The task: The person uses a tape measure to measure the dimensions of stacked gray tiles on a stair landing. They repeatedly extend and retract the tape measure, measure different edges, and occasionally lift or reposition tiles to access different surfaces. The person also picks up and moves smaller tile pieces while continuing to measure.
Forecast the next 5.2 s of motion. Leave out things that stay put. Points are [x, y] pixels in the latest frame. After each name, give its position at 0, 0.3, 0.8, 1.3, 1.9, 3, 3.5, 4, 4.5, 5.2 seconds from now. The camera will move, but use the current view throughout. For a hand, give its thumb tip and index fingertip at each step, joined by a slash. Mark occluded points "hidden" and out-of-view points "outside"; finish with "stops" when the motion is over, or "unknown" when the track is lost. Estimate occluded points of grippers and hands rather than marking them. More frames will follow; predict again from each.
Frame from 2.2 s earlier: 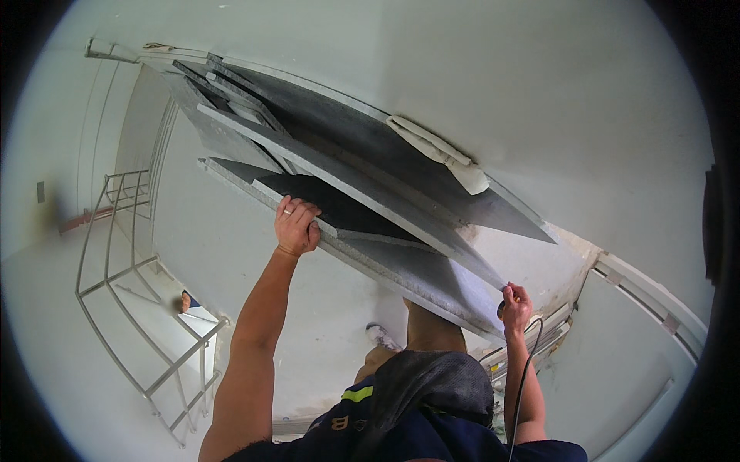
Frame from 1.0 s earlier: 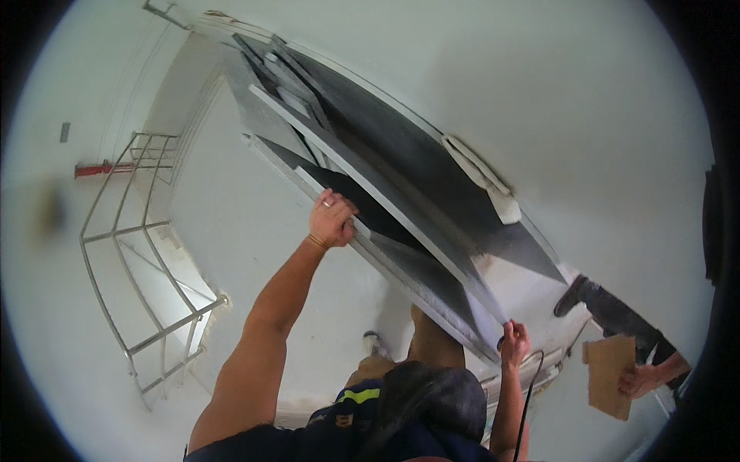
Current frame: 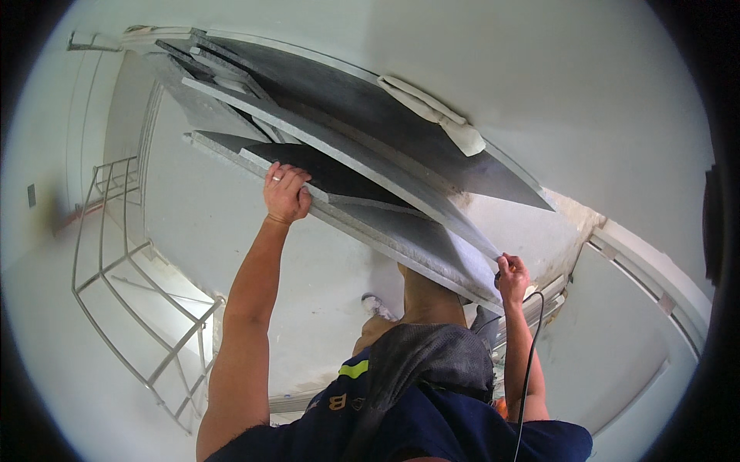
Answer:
orange tape measure with yellow blade: [498, 280] [506, 271] [520, 253] hidden hidden hidden hidden [425, 240] [235, 214] [182, 125]
large gray stone slab: [353, 156] [365, 156] [384, 137] [301, 73] stops
bunch of large gray stone slabs: [353, 216] [354, 220] [349, 207] [350, 203] [354, 204] [369, 163] [362, 142] stops
left hand: [303, 189]/[308, 177] [304, 191]/[309, 179] [307, 193]/[311, 182] [310, 193]/[312, 182] [313, 192]/[314, 182] [341, 129]/[337, 113] [335, 146]/[328, 126] [308, 363]/[296, 355] [179, 308]/[173, 304] [121, 157]/[121, 150]
right hand: [502, 258]/[505, 257] [510, 248]/[512, 247] [526, 229]/[525, 229] [475, 277]/[482, 267] [462, 295]/[474, 282] [495, 235]/[506, 218] [501, 244]/[505, 229] [413, 222]/[413, 228] [220, 196]/[229, 193] [174, 111]/[188, 105]

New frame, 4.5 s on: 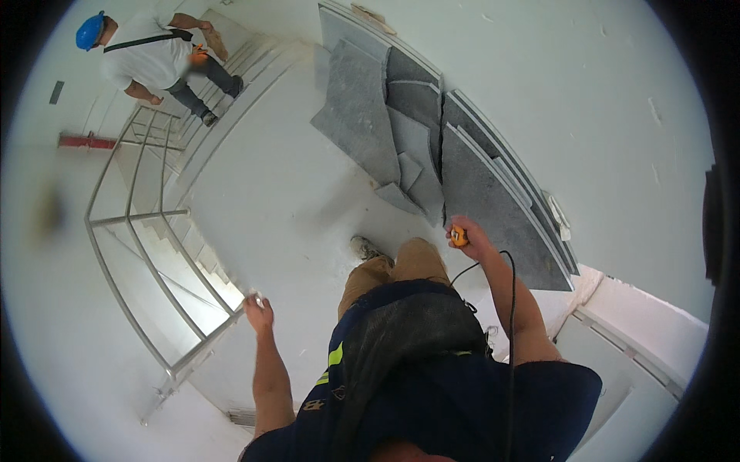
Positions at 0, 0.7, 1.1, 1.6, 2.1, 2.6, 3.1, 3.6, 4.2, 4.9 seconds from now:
orange tape measure with yellow blade: [459, 236] [417, 145] [424, 111] [414, 122] hidden hidden hidden [395, 218] [360, 115] [375, 47]
small gray tile fragment: [399, 199] [399, 199] [399, 199] [399, 199] [387, 188] [393, 218] [387, 224] [392, 211] [396, 142] [396, 142]
left hand: [267, 300]/[257, 294] [301, 116]/[301, 110] [327, 90]/[329, 85] [354, 77]/[357, 73] [314, 116]/[317, 112] [308, 130]/[310, 127] [306, 141]/[307, 138] [315, 152]/[316, 148] [363, 119]/[366, 117] [310, 6]/[307, 7]
right hand: [456, 219]/[454, 220] [417, 130]/[419, 132] [417, 110]/[441, 103] [415, 121]/[427, 114] [409, 144]/[415, 137] [405, 206]/[410, 201] [404, 220]/[404, 219] [397, 207]/[400, 207] [351, 124]/[366, 107] [454, 108]/[457, 114]

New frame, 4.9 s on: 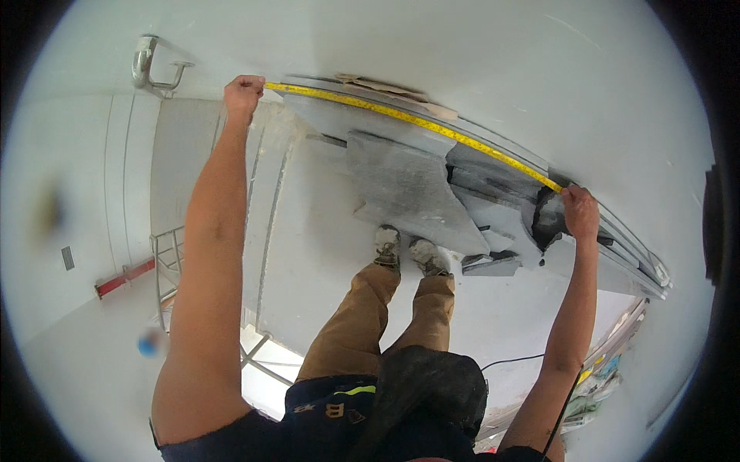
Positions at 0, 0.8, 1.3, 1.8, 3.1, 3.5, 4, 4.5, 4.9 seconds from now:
orange tape measure with yellow blade: [422, 122] [441, 129] [445, 130] [446, 131] [446, 130] [435, 220] [485, 355] outside hidden
left hand: [263, 78]/[260, 82] [264, 85]/[264, 85] [263, 84]/[263, 85] [263, 83]/[262, 84] [259, 82]/[259, 83] [285, 150]/[289, 150] [482, 343]/[490, 327] [346, 306]/[347, 284] [328, 299]/[327, 280]
right hand: [565, 190]/[570, 195] [564, 189]/[568, 191] [562, 189]/[568, 190] [560, 190]/[566, 190] [562, 192]/[567, 192] [507, 263]/[519, 250] [496, 348]/[499, 318] unknown

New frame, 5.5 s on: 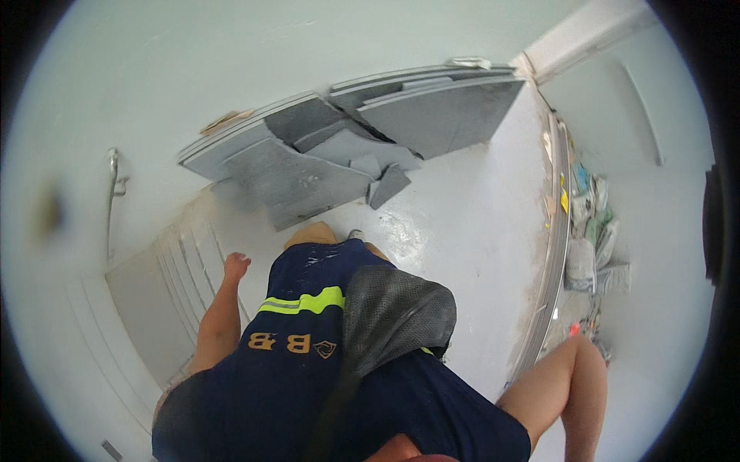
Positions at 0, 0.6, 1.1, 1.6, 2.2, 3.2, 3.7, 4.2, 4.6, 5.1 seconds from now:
orange tape measure with yellow blade: hidden hidden hidden hidden hidden [323, 251] [339, 256] [436, 229] [504, 185] [500, 163]
large broken gray tile: [291, 185] [297, 185] [296, 191] [300, 206] [310, 230] [309, 233] [306, 238] [400, 211] [460, 180] [467, 162]
left hand: [248, 261]/[243, 258] [229, 163]/[221, 173] [228, 168]/[229, 170] [241, 209]/[237, 213] [261, 239]/[257, 251] [252, 253]/[252, 265] [252, 277]/[253, 291] [364, 230]/[357, 244] [442, 196]/[436, 199] [450, 164]/[446, 169]
right hand: outside [488, 269]/[489, 274] [473, 333]/[476, 339] [470, 311]/[472, 315] [388, 251]/[400, 266] [311, 229]/[318, 238] [324, 234]/[328, 241] [424, 206]/[420, 213] [492, 167]/[489, 174] [491, 147]/[489, 153]

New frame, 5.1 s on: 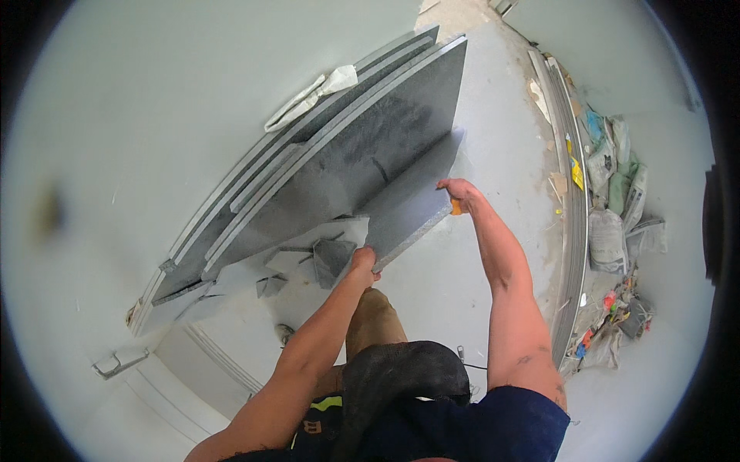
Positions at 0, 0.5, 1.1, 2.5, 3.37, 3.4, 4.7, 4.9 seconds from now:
orange tape measure with yellow blade: [457, 206] [436, 191] [408, 288] hidden hidden hidden [336, 318] [359, 318]
large broken gray tile: [410, 206] [392, 180] [376, 164] stops
broken gray tile with curved notch: [259, 261] [259, 261] [259, 261] [251, 262] [256, 271] [257, 272] [303, 295] [322, 297]
left hand: [370, 248]/[371, 250] [331, 217]/[344, 215] [269, 334]/[264, 334] [243, 284]/[231, 267] [238, 289]/[231, 280] [239, 291]/[233, 281] [273, 345]/[275, 328] [286, 346]/[290, 330]
right hand: [437, 184]/[436, 192] [431, 158]/[424, 177] [393, 277]/[394, 275] [253, 264]/[249, 245] [266, 273]/[263, 256] [268, 276]/[265, 258] [319, 300]/[323, 304] [341, 296]/[344, 300]

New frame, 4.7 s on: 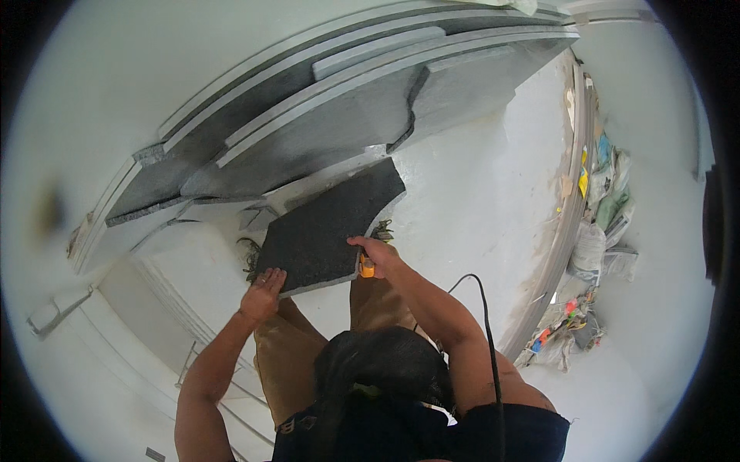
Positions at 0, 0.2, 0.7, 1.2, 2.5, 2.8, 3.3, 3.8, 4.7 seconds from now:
orange tape measure with yellow blade: [367, 266] [397, 269] [497, 195] [497, 153] [281, 216] hidden hidden hidden hidden
broken gray tile with curved notch: [327, 231] [357, 236] [457, 170] [463, 140] [445, 128] stops
gray tile piece with rounded corner: [163, 238] [163, 238] [163, 238] [163, 238] [163, 238] [169, 236] [175, 237] [192, 257] [306, 257]
small flat gray tile piece: [190, 219] [190, 219] [190, 219] [190, 219] [190, 219] [190, 219] [185, 218] [197, 228] [393, 221]
left hand: [272, 295]/[282, 271] [300, 298]/[310, 276] [417, 206]/[427, 189] [420, 168]/[425, 155] [158, 271]/[152, 266] [149, 258]/[140, 248] [154, 257]/[147, 246] [188, 280]/[185, 273] [285, 288]/[279, 279]
right hand: [349, 240]/[350, 245] [382, 238]/[379, 243] [484, 170]/[481, 178] [485, 130]/[488, 138] [255, 212]/[259, 207] [223, 208]/[221, 190] [212, 209]/[216, 187] [227, 221]/[231, 219] [416, 241]/[416, 234]

